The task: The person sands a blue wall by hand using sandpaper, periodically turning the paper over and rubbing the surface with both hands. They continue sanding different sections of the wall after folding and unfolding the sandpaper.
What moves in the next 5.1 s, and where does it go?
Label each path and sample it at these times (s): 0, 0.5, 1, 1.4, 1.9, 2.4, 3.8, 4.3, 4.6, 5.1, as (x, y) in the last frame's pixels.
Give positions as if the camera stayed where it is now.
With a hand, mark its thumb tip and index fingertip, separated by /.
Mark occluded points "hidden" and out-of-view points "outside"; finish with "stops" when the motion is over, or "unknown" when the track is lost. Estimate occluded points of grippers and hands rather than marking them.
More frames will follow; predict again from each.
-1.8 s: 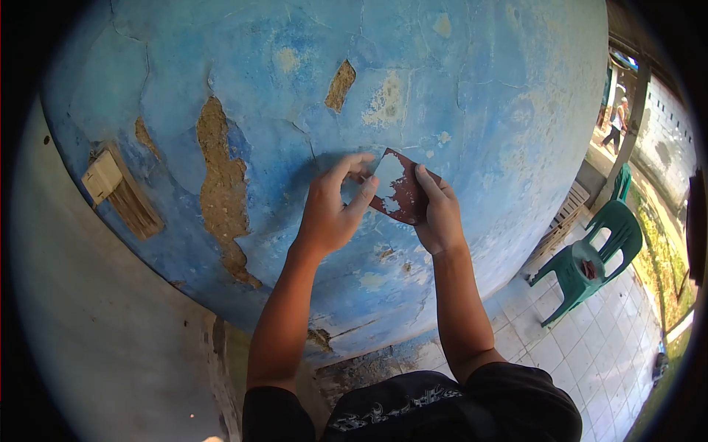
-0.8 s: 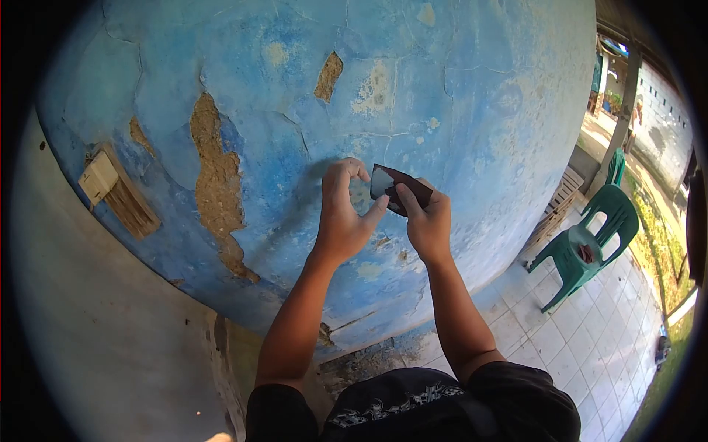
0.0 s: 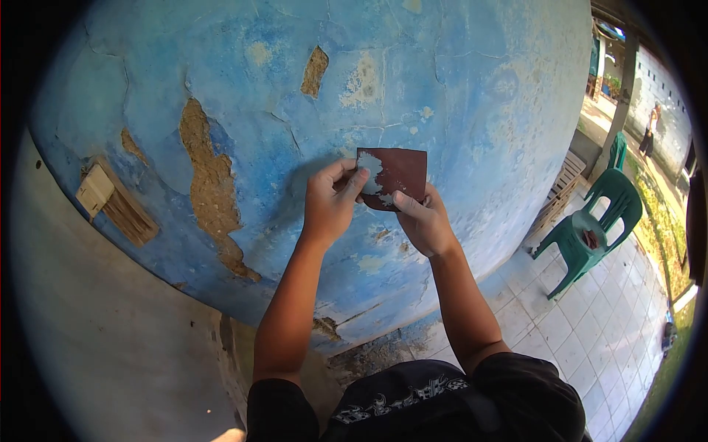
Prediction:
reddish-brown sandpaper with pale backing: (392, 179) (397, 169) (416, 159) (428, 96) (383, 100) (390, 98) (380, 116) (369, 128) (372, 122) (366, 126)
left hand: (372, 173)/(370, 169) (371, 158)/(369, 152) (381, 145)/(376, 145) (334, 116)/(329, 110) (295, 101)/(290, 92) (298, 103)/(293, 94) (302, 105)/(296, 87) (304, 105)/(288, 73) (309, 110)/(295, 76) (303, 109)/(292, 81)
right hand: (394, 189)/(381, 175) (398, 180)/(385, 156) (386, 200)/(392, 135) (413, 98)/(412, 90) (380, 102)/(375, 72) (385, 98)/(383, 69) (380, 114)/(370, 85) (369, 123)/(360, 98) (373, 117)/(360, 95) (367, 117)/(359, 94)

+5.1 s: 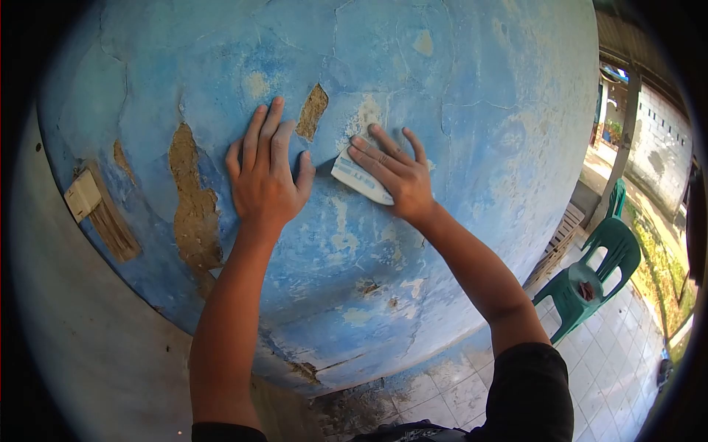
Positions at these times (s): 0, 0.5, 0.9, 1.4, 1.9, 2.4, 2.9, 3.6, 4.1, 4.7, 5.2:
reddish-brown sandpaper with pale backing: (363, 177) (352, 176) (361, 170) (372, 162) (358, 163) (363, 143) (343, 149) (340, 167) (349, 190) (345, 197) (338, 203)
right hand: (364, 167)/(358, 141) (351, 176)/(340, 153) unknown

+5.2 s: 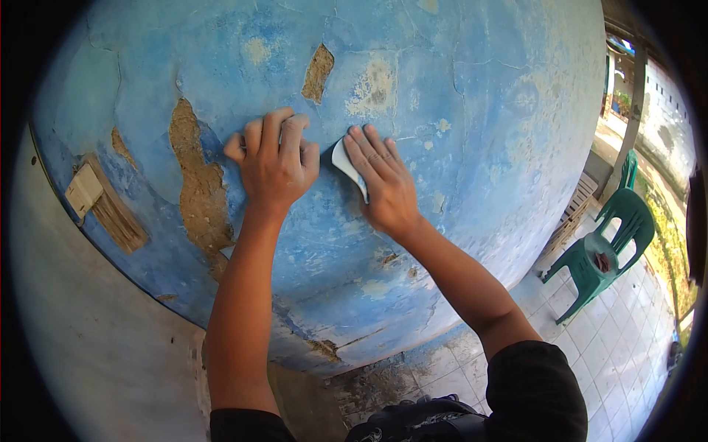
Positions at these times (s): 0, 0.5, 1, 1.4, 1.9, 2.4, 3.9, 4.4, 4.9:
reddish-brown sandpaper with pale backing: (352, 167) (364, 153) (357, 142) (349, 153) (395, 140) (331, 151) (392, 147) (391, 136) (357, 134)
left hand: (296, 135)/(304, 122) (301, 131)/(305, 117) (298, 134)/(292, 118) (306, 144)/(301, 127) (307, 144)/(302, 128) (307, 145)/(302, 131) (293, 144)/(294, 136) (292, 147)/(291, 138) (294, 151)/(294, 140)
right hand: (361, 181)/(351, 135) (359, 164)/(365, 125) (359, 164)/(358, 128) (353, 173)/(356, 130) (377, 166)/(391, 127) (333, 166)/(341, 129) (384, 162)/(383, 130) (391, 153)/(392, 117) (353, 143)/(364, 104)

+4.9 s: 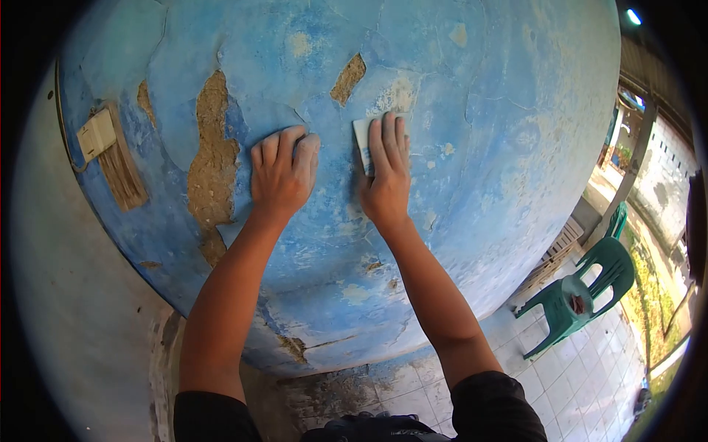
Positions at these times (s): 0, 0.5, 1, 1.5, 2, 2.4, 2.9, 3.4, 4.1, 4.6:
reddish-brown sandpaper with pale backing: (371, 143) (353, 117) (353, 141) (366, 125) (404, 154) (426, 159) (403, 93) (359, 101) (360, 127) (371, 123)
left hand: (310, 146)/(313, 136) (325, 152)/(329, 125) (320, 151)/(321, 124) (320, 154)/(320, 129) (381, 161)/(374, 160) (406, 179)/(406, 176) (337, 124)/(342, 103) (309, 111)/(312, 90) (305, 110)/(308, 91) (310, 119)/(322, 99)
right hand: (365, 150)/(384, 117) (363, 138)/(357, 96) (362, 155)/(355, 118) (370, 132)/(371, 95) (427, 158)/(402, 152) (411, 170)/(400, 172) (414, 108)/(405, 81) (373, 123)/(373, 93) (370, 142)/(355, 110) (378, 140)/(358, 107)

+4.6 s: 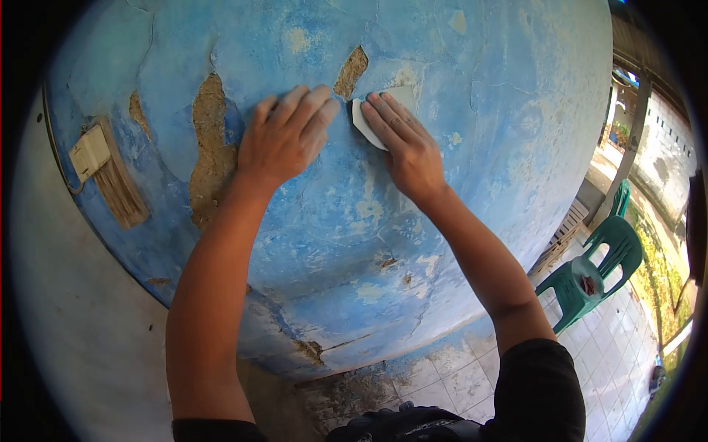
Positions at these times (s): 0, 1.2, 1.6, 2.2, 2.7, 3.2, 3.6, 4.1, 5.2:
reddish-brown sandpaper with pale backing: (377, 117) (385, 96) (389, 104) (390, 110) (383, 77) (384, 109) (388, 121) (401, 77) (395, 126)
left hand: (313, 117)/(324, 95) (400, 137)/(391, 101) (396, 136)/(382, 101) (389, 129)/(386, 92) (382, 107)/(385, 64) (371, 132)/(378, 91) (378, 131)/(389, 95) (391, 96)/(403, 61) (387, 144)/(396, 105)
right hand: (384, 133)/(363, 101) (423, 125)/(410, 104) (425, 133)/(416, 127) (439, 79)/(438, 54) (444, 85)/(444, 65) (443, 86)/(442, 68) (447, 85)/(443, 70) (451, 89)/(447, 71) (452, 94)/(451, 82)

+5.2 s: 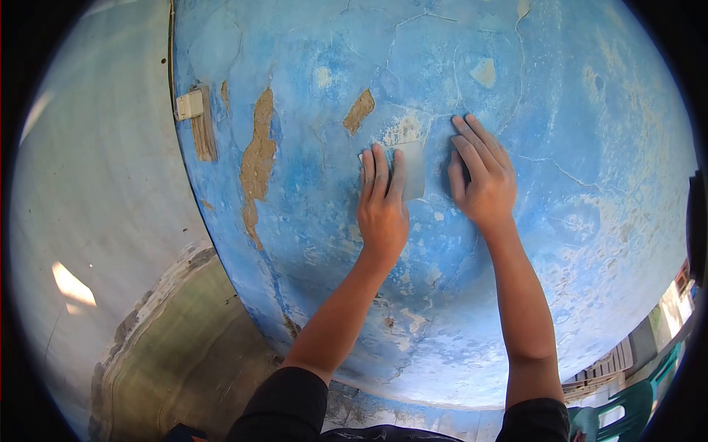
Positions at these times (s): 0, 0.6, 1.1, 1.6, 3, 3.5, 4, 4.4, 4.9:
reddish-brown sandpaper with pale backing: (396, 170) (394, 167) (401, 145) (402, 161) (399, 151) (399, 162) (401, 140) (400, 161) (397, 152)
left hand: (387, 185)/(398, 150) (384, 178)/(393, 145) (391, 161)/(399, 126) (392, 175)/(403, 140) (387, 165)/(400, 131) (386, 174)/(401, 139) (387, 159)/(398, 118) (386, 176)/(400, 136) (379, 169)/(394, 128)

